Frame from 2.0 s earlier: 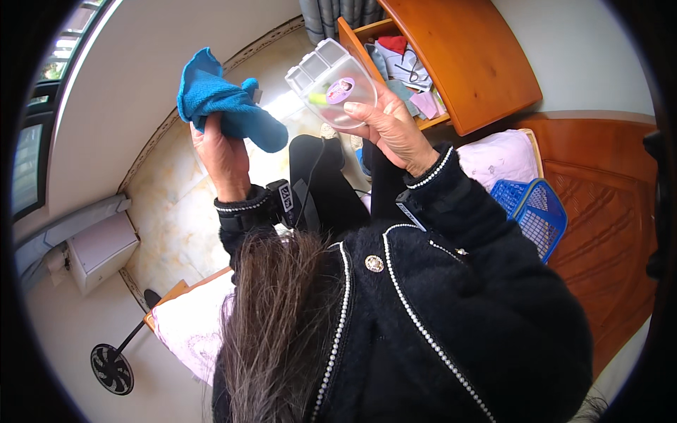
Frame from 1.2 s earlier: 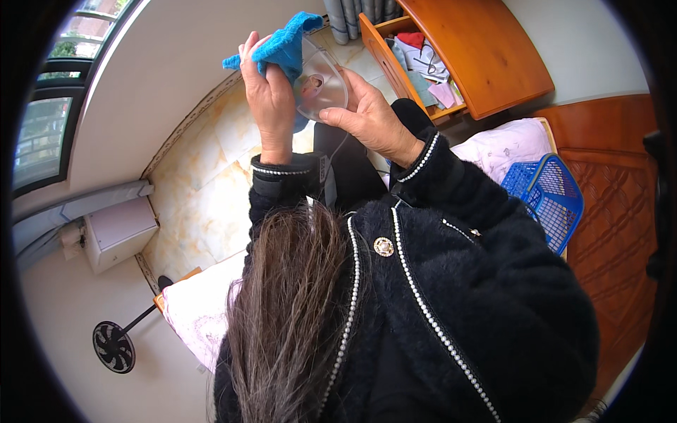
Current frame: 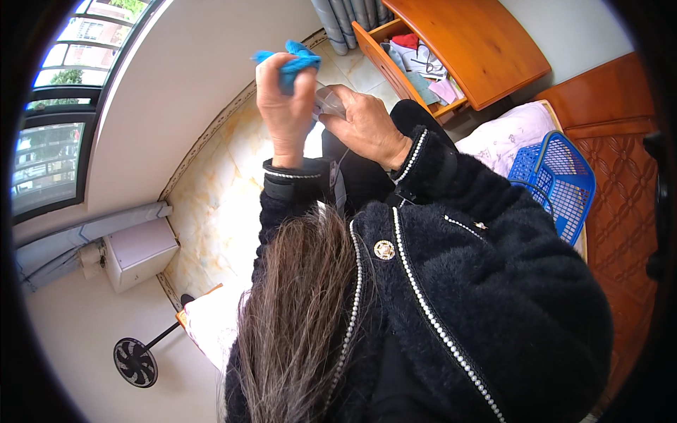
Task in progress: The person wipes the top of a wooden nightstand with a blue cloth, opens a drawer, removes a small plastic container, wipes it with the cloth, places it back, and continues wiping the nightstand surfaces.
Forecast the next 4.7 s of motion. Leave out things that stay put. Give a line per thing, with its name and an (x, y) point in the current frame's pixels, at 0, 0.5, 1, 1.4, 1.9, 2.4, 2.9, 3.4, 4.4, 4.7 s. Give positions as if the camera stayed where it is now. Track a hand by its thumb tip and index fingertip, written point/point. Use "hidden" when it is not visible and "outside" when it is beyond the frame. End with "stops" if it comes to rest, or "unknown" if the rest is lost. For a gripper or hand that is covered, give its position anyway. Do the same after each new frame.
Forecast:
blue cloth: (294, 66) (316, 69) (292, 72) (294, 100) (300, 111) (268, 106) (284, 70) (283, 82) (267, 145) (311, 162)
small clear plastic container: (326, 103) (335, 108) (317, 104) (301, 101) (313, 102) (319, 79) (321, 86) (314, 88) (298, 108) (315, 113)
left hand: (309, 69)/(298, 60) (321, 89)/(309, 74) (316, 89)/(312, 75) (259, 82)/(275, 72) (255, 74)/(278, 70) (252, 95)/(259, 80) (291, 73)/(287, 57) (271, 74)/(264, 54) (221, 112)/(247, 94) (293, 122)/(299, 103)
right hand: (319, 117)/(322, 98) (323, 114)/(328, 101) (322, 118)/(330, 106) (317, 121)/(318, 95) (316, 113)/(318, 92) (335, 78)/(321, 80) (335, 81)/(318, 82) (327, 84)/(312, 82) (312, 108)/(302, 87) (316, 105)/(313, 74)

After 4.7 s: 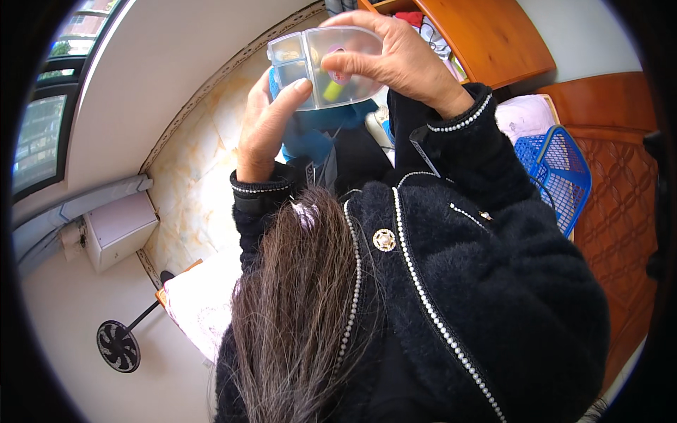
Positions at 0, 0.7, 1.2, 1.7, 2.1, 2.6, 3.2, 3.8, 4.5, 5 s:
blue cloth: (312, 125) (349, 141) (266, 88) (253, 88) (257, 101) (270, 114) (260, 105) (273, 110) (319, 40) (317, 41)
small clear plastic container: (323, 69) (327, 56) (335, 49) (322, 58) (315, 58) (305, 62) (299, 78) (303, 66) (351, 65) (347, 68)
left hand: (297, 77)/(303, 60) (292, 80)/(326, 67) (203, 87)/(234, 65) (196, 89)/(223, 61) (205, 86)/(229, 61) (211, 85)/(238, 62) (235, 101)/(245, 86) (234, 89)/(250, 74) (340, 61)/(327, 31) (334, 57)/(334, 33)
right hand: (331, 56)/(324, 28) (321, 120)/(310, 32) (319, 102)/(316, 19) (314, 120)/(317, 13) (309, 109)/(316, 3) (308, 101)/(309, 0) (301, 128)/outside (301, 111)/outside (332, 84)/(349, 20) (341, 83)/(353, 30)

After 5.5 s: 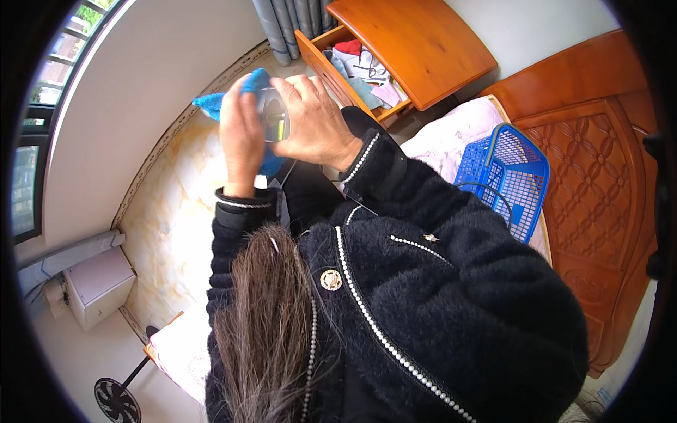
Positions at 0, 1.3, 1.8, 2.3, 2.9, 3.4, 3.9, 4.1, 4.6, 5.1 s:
blue cloth: (241, 93) (216, 102) (246, 81) (218, 92) (245, 90) (267, 77) (265, 70) (250, 63) (260, 56) (248, 65)
small clear plastic container: (273, 114) (264, 93) (268, 107) (261, 103) hidden hidden (284, 51) (282, 67) (292, 65) (285, 75)
left hand: (250, 95)/(250, 80) (198, 95)/(206, 81) (242, 73)/(242, 59) (191, 71)/(204, 66) (291, 101)/(286, 76) (312, 107)/(302, 68) (301, 95)/(285, 51) (268, 69)/(246, 37) (286, 79)/(262, 36) (285, 78)/(267, 35)
right hand: (275, 133)/(280, 78) (256, 132)/(272, 66) (256, 130)/(259, 89) (270, 88)/(249, 105) (301, 65)/(254, 73) (308, 55)/(267, 58) (314, 50)/(271, 59) (314, 47)/(268, 57) (309, 47)/(264, 58) (305, 51)/(258, 58)

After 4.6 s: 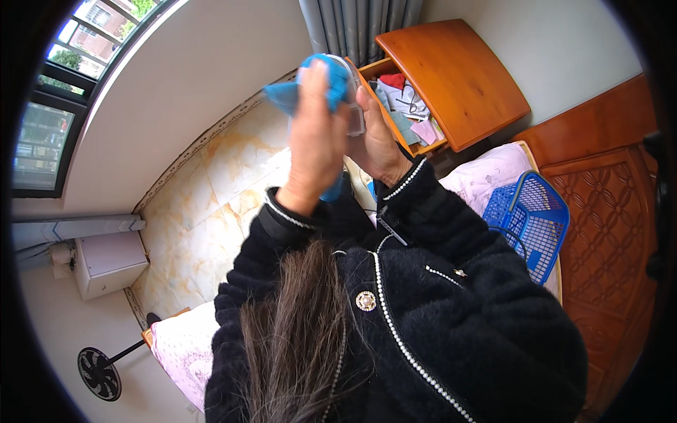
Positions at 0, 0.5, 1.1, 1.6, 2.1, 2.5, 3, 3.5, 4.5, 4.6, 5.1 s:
blue cloth: (323, 85) (313, 92) (305, 74) (285, 81) (289, 97) (314, 143) (322, 147) (328, 146) (331, 128) (316, 152) (335, 128)
small clear plastic container: (349, 97) (342, 106) (334, 116) (323, 119) (320, 125) (339, 110) (336, 115) (335, 116) (335, 141) (335, 144) (356, 148)
left hand: (343, 110)/(326, 66) (344, 110)/(333, 68) (314, 93)/(312, 63) (296, 92)/(291, 70) (289, 86)/(284, 74) (309, 112)/(303, 102) (326, 127)/(313, 111) (341, 133)/(332, 114) (349, 135)/(350, 121) (319, 94)/(313, 87) (346, 123)/(342, 110)
right hand: (368, 84)/(323, 86) (366, 88)/(318, 85) (348, 104)/(309, 107) (349, 103)/(309, 108) (326, 117)/(316, 112) (346, 96)/(330, 104) (350, 99)/(327, 111) (351, 104)/(328, 114) (343, 111)/(318, 126) (338, 113)/(315, 130) (340, 131)/(320, 139)

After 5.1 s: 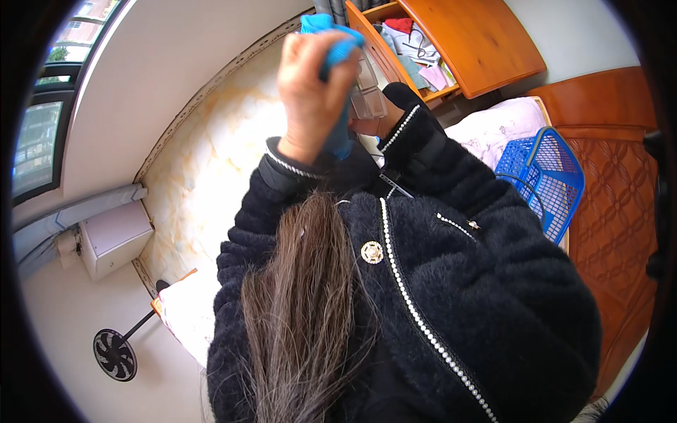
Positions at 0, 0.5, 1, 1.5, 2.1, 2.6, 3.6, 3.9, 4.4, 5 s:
blue cloth: (336, 58) (333, 51) (342, 44) (335, 45) (319, 48) (272, 64) (281, 59) (325, 91) (321, 73) (319, 80)
small clear plastic container: (362, 85) (361, 79) (365, 84) (360, 79) (357, 83) (354, 82) (318, 70) (345, 51) (346, 52) (342, 46)
left hand: (349, 53)/(344, 39) (349, 46)/(339, 30) (371, 61)/(363, 47) (353, 48)/(340, 38) (324, 33)/(318, 37) (226, 33)/(246, 35) (300, 36)/(290, 32) (324, 70)/(315, 48) (325, 69)/(313, 43) (320, 69)/(302, 43)
right hand: (343, 67)/(321, 77) (343, 69)/(324, 81) (342, 68)/(323, 80) (337, 69)/(322, 86) (341, 69)/(327, 90) (347, 65)/(328, 99) (314, 68)/(317, 64) (351, 43)/(338, 48) stops

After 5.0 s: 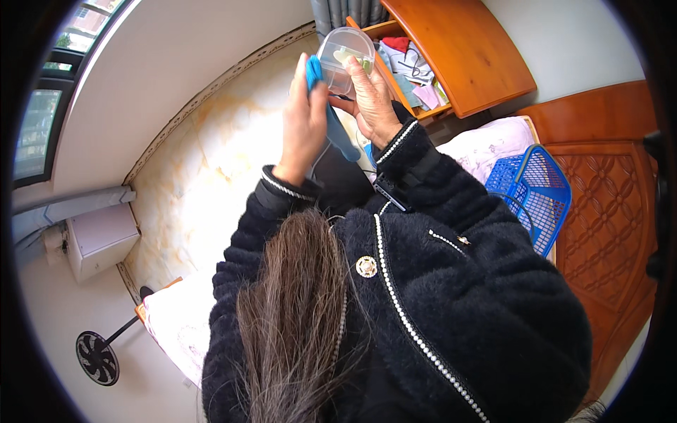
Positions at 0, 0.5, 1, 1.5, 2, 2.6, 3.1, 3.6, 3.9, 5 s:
blue cloth: (320, 93) (327, 79) (297, 53) (302, 64) (273, 83) (347, 102) (266, 77) (289, 89) (284, 66) (340, 103)
small clear plastic container: (345, 61) (351, 56) (349, 58) (351, 57) (360, 51) (359, 58) (331, 67) (316, 80) (356, 78) (417, 79)
left hand: (323, 83)/(307, 56) (334, 87)/(314, 56) (312, 61)/(294, 33) (302, 73)/(297, 44) (243, 63)/(237, 49) (364, 100)/(360, 85) (268, 66)/(262, 55) (290, 58)/(290, 41) (337, 89)/(344, 69) (326, 77)/(330, 80)
right hand: (354, 57)/(340, 60) (363, 49)/(345, 50) (353, 51)/(345, 48) (357, 51)/(346, 49) (371, 44)/(361, 44) (367, 55)/(353, 54) (333, 73)/(330, 61) (318, 95)/(313, 80) (316, 107)/(314, 86) (416, 88)/(420, 80)

